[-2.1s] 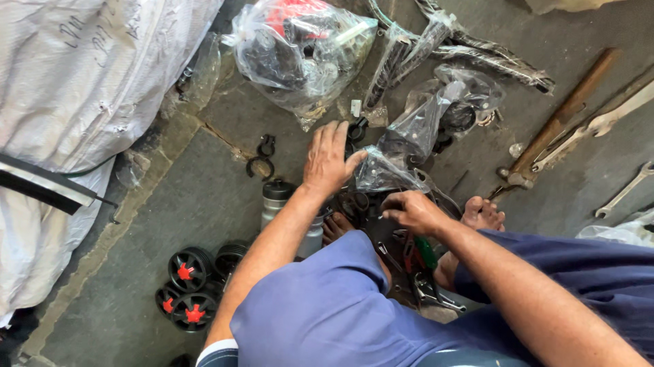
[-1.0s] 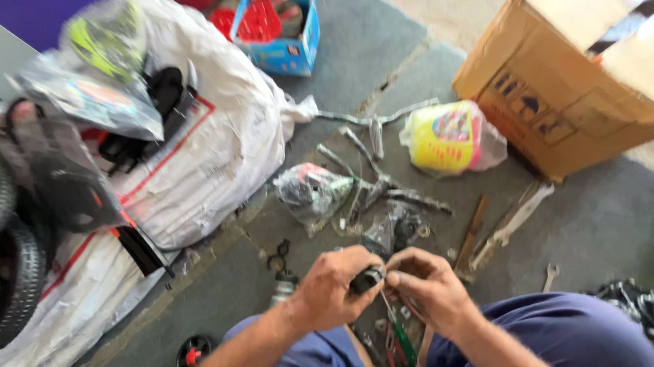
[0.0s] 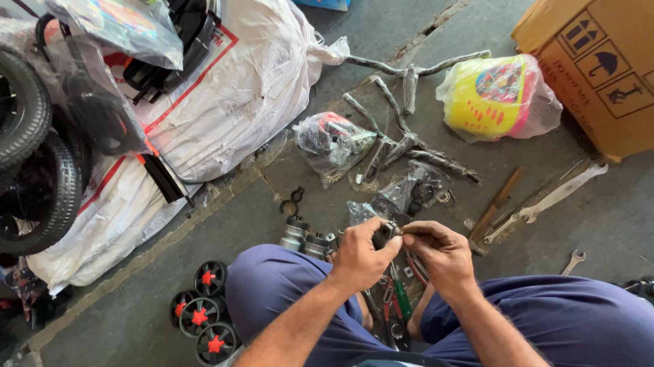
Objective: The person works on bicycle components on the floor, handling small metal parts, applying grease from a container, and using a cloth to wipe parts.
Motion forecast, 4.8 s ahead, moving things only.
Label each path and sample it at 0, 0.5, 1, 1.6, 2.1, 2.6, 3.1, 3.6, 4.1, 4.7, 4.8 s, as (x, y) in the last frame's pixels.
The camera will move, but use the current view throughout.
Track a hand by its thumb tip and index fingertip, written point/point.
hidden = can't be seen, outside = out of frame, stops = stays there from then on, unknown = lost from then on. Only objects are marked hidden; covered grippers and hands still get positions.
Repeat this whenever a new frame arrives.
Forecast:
black plastic double-ring clamp: (383, 236) (385, 236) (382, 235) (389, 244) (388, 254) (390, 258) (395, 245) (396, 233) stops
small silver bolt: (398, 230) (402, 228) (408, 236) (405, 241) (404, 254) hidden hidden hidden hidden hidden hidden
left hand: (402, 238)/(396, 232) (389, 240)/(377, 232) (400, 252)/(406, 250) (403, 264)/(411, 256) (401, 276)/(405, 269) (409, 286)/(409, 280) (414, 255)/(408, 234) (411, 246)/(405, 229) (412, 243)/(394, 232) (409, 247)/(400, 229) (409, 247)/(400, 229)
right hand: (408, 239)/(406, 231) (414, 232)/(413, 221) (423, 244)/(421, 231) (419, 249)/(413, 240) (411, 263)/(413, 250) (407, 258)/(415, 237) (420, 220)/(395, 230) (429, 226)/(421, 213) (414, 233)/(413, 223) (410, 239)/(411, 229) (410, 239)/(411, 226)

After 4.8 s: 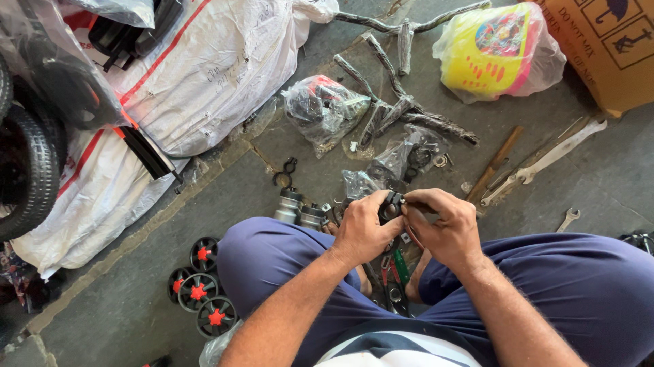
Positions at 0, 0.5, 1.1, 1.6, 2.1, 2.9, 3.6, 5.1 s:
black plastic double-ring clamp: (390, 207) (393, 206) (391, 206) (391, 207) (395, 207) (395, 208) (394, 201) (222, 160)
left hand: (406, 218)/(397, 201) (409, 218)/(397, 197) (408, 218)/(396, 196) (406, 217)/(396, 194) (410, 220)/(400, 195) (409, 221)/(398, 184) (402, 209)/(409, 188) (232, 159)/(230, 148)
right hand: (407, 209)/(408, 197) (411, 207)/(413, 193) (410, 215)/(411, 196) (406, 208)/(410, 198) (413, 196)/(418, 197) (408, 204)/(409, 197) (426, 196)/(422, 186) (391, 202)/(397, 194)

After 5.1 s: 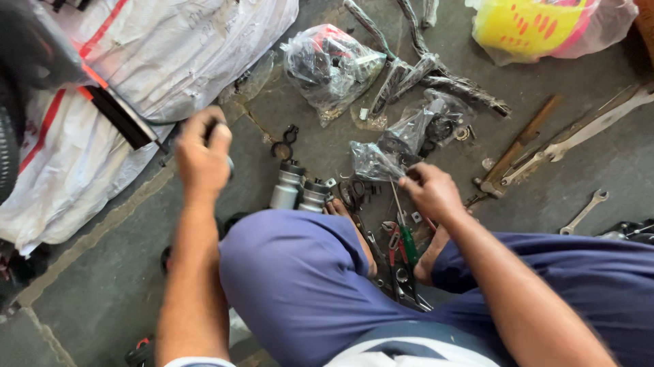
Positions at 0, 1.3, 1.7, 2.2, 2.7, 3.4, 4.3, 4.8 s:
black plastic double-ring clamp: (212, 131) (249, 171) stops
small clear bag of fasteners: (374, 162) (358, 151) stops
left hand: (224, 128)/(222, 115) (235, 194)/(210, 174) (243, 172)/(231, 170) (220, 180)/(212, 180) (264, 156)/(259, 153) (395, 232)/(390, 231) (394, 230)/(393, 228) (392, 228)/(384, 229)
right hand: (402, 182)/(410, 173) (366, 197)/(368, 197) (361, 200)/(365, 201) (363, 195)/(366, 197) (361, 176)/(366, 174) (420, 225)/(417, 210) (420, 221)/(413, 210) (409, 217)/(403, 212)

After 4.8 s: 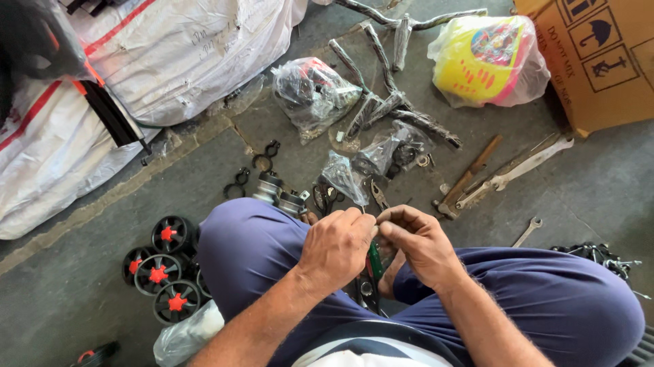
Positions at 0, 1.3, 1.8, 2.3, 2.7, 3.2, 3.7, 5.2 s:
black plastic double-ring clamp: (324, 195) (402, 156) (388, 186) (390, 191) (385, 195) (367, 201) (362, 197) (372, 205)
small silver bolt: (376, 224) (372, 176) (378, 183) (387, 188) (383, 191) hidden hidden hidden
left hand: (374, 231)/(367, 232) (369, 180)/(367, 172) (374, 187)/(371, 179) (385, 195)/(381, 189) (386, 199)/(379, 194) (365, 182)/(377, 178) (367, 183)/(372, 165) (379, 191)/(383, 170)
right hand: (387, 224)/(381, 220) (399, 186)/(399, 167) (388, 204)/(384, 188) (387, 204)/(391, 197) (382, 207)/(407, 187) (362, 224)/(390, 190) (387, 210)/(390, 183) (394, 196)/(401, 189)

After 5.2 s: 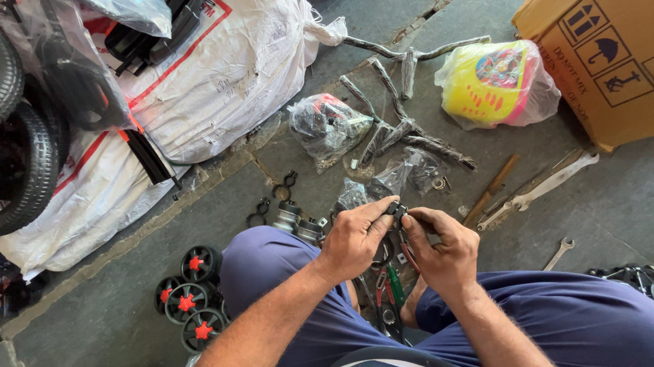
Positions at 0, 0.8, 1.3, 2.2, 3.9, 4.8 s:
left hand: (390, 216)/(394, 195) (390, 220)/(396, 200) (398, 225)/(412, 198) (390, 220)/(386, 195) (283, 234)/(278, 226) (349, 161)/(341, 146)
right hand: (407, 219)/(413, 212) (413, 225)/(412, 207) (414, 228)/(415, 211) (416, 214)/(409, 204) outside (388, 214)/(401, 209)

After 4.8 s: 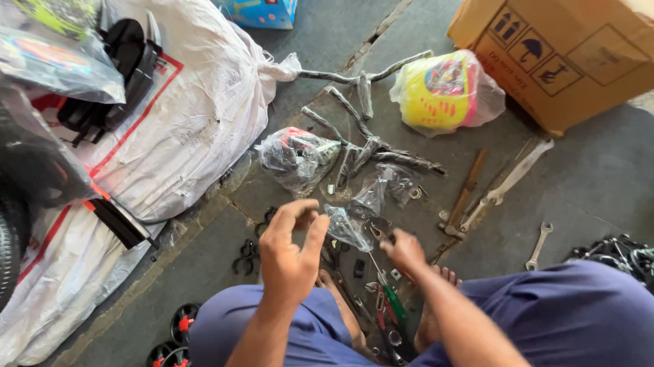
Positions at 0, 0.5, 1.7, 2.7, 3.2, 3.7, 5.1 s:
clear plastic wrapper bag: (374, 191) (372, 188) (358, 263) (380, 203) (341, 226) (344, 210) (359, 225)
dark curved metal bicycle part: hidden hidden (353, 241) (384, 179) (362, 191) (368, 198) (397, 202)
left hand: (325, 215)/(315, 202) (335, 203)/(330, 196) (322, 201)/(335, 208) (364, 253)/(355, 252) (350, 222)/(345, 209) (354, 206)/(345, 199) (349, 215)/(353, 211)
right hand: (380, 243)/(392, 236) (370, 208)/(375, 204) (354, 235)/(351, 229) (403, 176)/(389, 177) (365, 228)/(373, 169) (357, 207)/(364, 188) (393, 224)/(390, 206)

